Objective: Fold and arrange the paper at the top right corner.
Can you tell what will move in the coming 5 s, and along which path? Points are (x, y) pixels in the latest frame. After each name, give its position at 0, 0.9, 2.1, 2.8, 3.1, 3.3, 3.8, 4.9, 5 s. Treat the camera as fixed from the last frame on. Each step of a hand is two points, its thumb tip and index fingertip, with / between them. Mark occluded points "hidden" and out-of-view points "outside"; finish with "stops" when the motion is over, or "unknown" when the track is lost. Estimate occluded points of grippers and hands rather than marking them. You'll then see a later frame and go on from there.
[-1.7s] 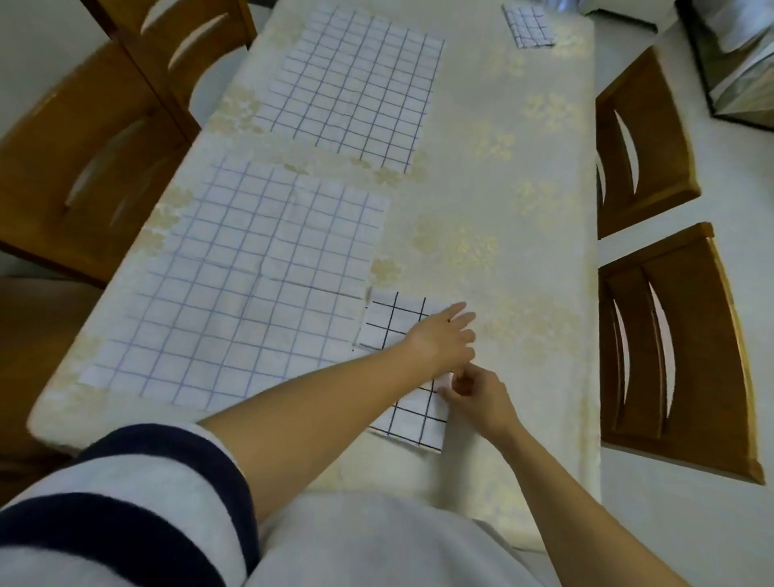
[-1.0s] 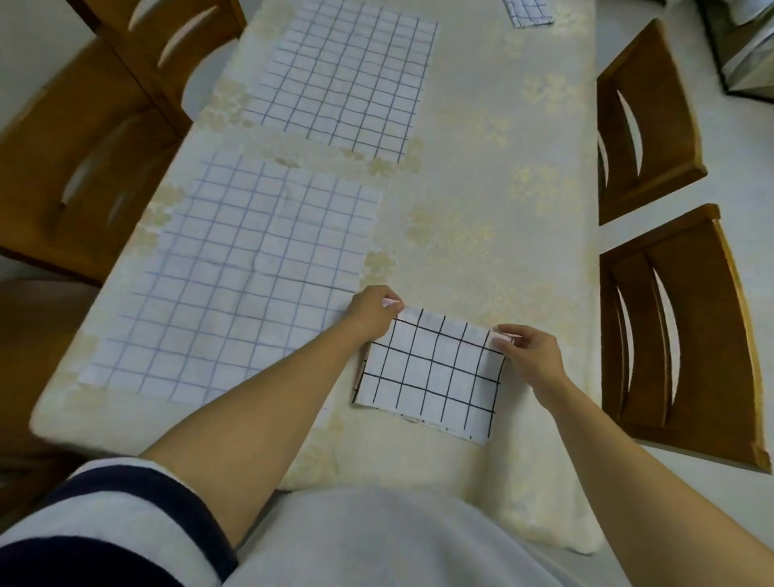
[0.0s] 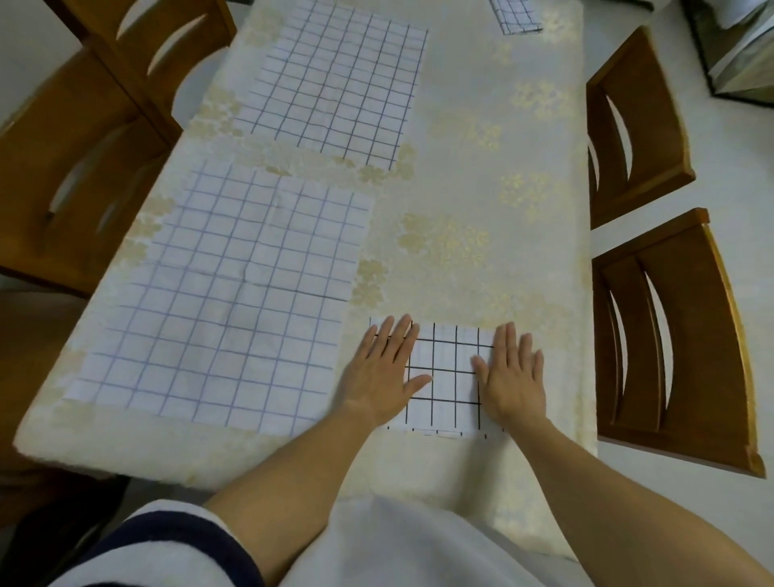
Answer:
folded white sheet with black grid: (443, 379) (440, 377) (433, 377) (437, 378) (435, 378) (436, 380) (435, 380) (396, 376) (398, 378)
left hand: (426, 370)/(409, 321) (449, 391)/(440, 319) (400, 416)/(399, 322) (429, 420)/(426, 326) (428, 420)/(429, 327) (429, 421)/(429, 324) (430, 423)/(422, 320) (368, 345)/(363, 321) (383, 352)/(389, 330)
right hand: (480, 355)/(506, 328) (476, 362)/(494, 336) (466, 370)/(489, 332) (488, 361)/(510, 367) (485, 377)/(486, 393) (483, 374)/(474, 374) (474, 373)/(457, 361) (419, 365)/(426, 341) (443, 373)/(450, 355)

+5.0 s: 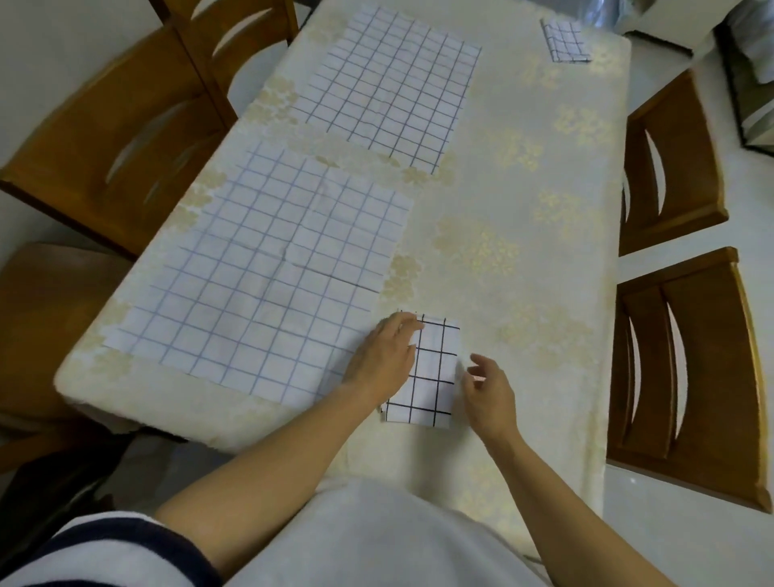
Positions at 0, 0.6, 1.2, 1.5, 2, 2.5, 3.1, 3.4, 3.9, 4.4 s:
folded white sheet with black grid: (422, 370) (424, 366) (451, 382) (452, 377) (441, 376) (446, 377) stops
left hand: (410, 344)/(418, 324) (441, 342)/(465, 315) (430, 337)/(425, 343) (425, 339)/(423, 329) (431, 372)/(435, 334) (431, 377)/(432, 337) (434, 382)/(438, 335) (411, 393)/(407, 339) (427, 381)/(434, 341) (412, 373)/(406, 328)
right hand: (465, 372)/(473, 357) (450, 367)/(453, 383) (501, 363)/(498, 375) (515, 361)/(515, 362) (449, 381)/(463, 346) (436, 379)/(449, 345) (450, 376)/(455, 339) (476, 387)/(488, 352) (435, 373)/(444, 339) (476, 370)/(493, 342)

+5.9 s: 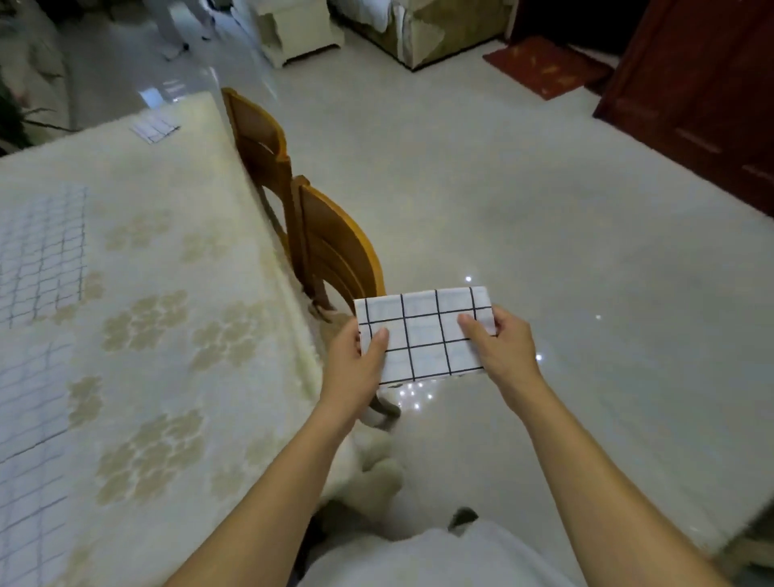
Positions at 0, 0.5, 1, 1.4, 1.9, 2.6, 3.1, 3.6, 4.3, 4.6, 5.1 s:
folded white sheet with black grid: (426, 334) (562, 252) (502, 95) (400, 85) (320, 41) (255, 3) (194, 7) (130, 2) (75, 37) (46, 66) (62, 110)
left hand: (386, 324)/(387, 315) (509, 244)/(509, 251) (459, 114)/(466, 131) (367, 96)/(374, 100) (293, 33)/(297, 40) (226, 5)/(240, 16) (169, 12)/(182, 20) outside/(128, 17) (61, 42)/(75, 50) (52, 77)/(51, 84) (112, 133)/(101, 141)
right hand: (463, 316)/(462, 315) (587, 252)/(581, 257) (534, 92)/(530, 93) (422, 79)/(418, 83) (332, 24)/(329, 25) outside (204, 1)/(201, 3) outside/(133, 1) (77, 35)/(75, 39) (42, 67)/(44, 69) (72, 140)/(67, 143)

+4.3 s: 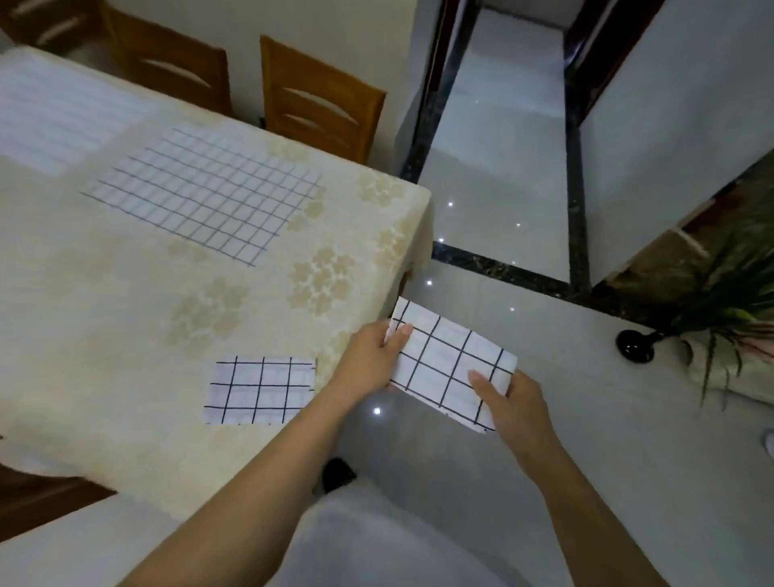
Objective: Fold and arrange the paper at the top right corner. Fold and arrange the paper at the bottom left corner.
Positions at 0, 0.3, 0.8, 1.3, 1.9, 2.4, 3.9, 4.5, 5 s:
folded white sheet with black grid: (449, 364) (389, 286) (309, 273) (303, 275) (293, 284) (290, 283) (325, 314) hidden hidden
left hand: (409, 325)/(412, 345) (362, 285)/(359, 280) (269, 319)/(255, 296) (273, 334)/(258, 318) (266, 327)/(245, 303) (295, 329)/(253, 293) outside outside unknown
right hand: (472, 376)/(471, 369) (416, 288)/(416, 290) (340, 285)/(326, 274) (328, 281)/(326, 277) (309, 278)/(303, 257) (305, 297)/(281, 279) (223, 545)/(204, 516) outside outside

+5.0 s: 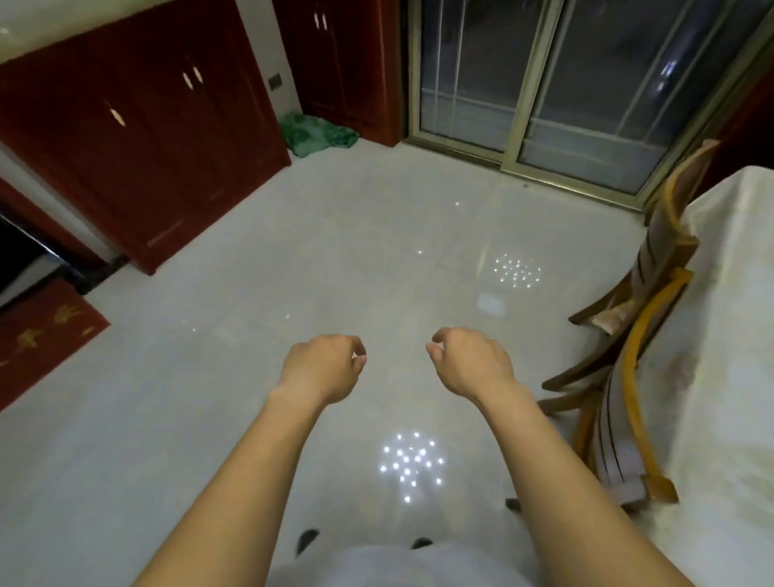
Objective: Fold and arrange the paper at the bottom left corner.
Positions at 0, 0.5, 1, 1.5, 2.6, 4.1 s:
left hand: (361, 351)/(361, 352) (433, 186)/(437, 197) (491, 145)/(493, 152) (547, 69)/(549, 82) (730, 36)/(715, 46) outside
right hand: (433, 342)/(440, 346) (478, 198)/(482, 213) (527, 148)/(525, 168) (591, 92)/(584, 101) (756, 48)/(750, 63) outside

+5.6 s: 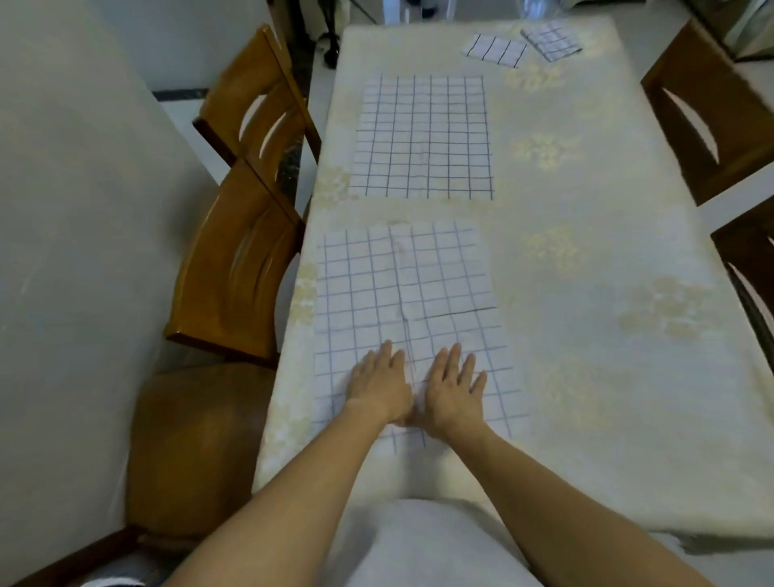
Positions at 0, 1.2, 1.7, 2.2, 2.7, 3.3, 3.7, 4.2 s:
white sheet with light blue grid: (409, 324) (484, 349) (524, 335) (536, 340) (529, 334) (517, 322) (515, 323) (532, 333)
left hand: (408, 385)/(398, 345) (474, 400)/(455, 341) (508, 396)/(494, 336) (523, 398)/(501, 328) (474, 335)/(457, 303) (483, 306)/(470, 276) (484, 305)/(468, 274) (498, 361)/(489, 325)
right hand: (397, 412)/(448, 350) (499, 377)/(494, 312) (545, 363)/(549, 295) (548, 365)/(563, 323) (529, 328)/(542, 294) (512, 298)/(517, 267) (539, 283)/(545, 254) (520, 369)/(526, 335)

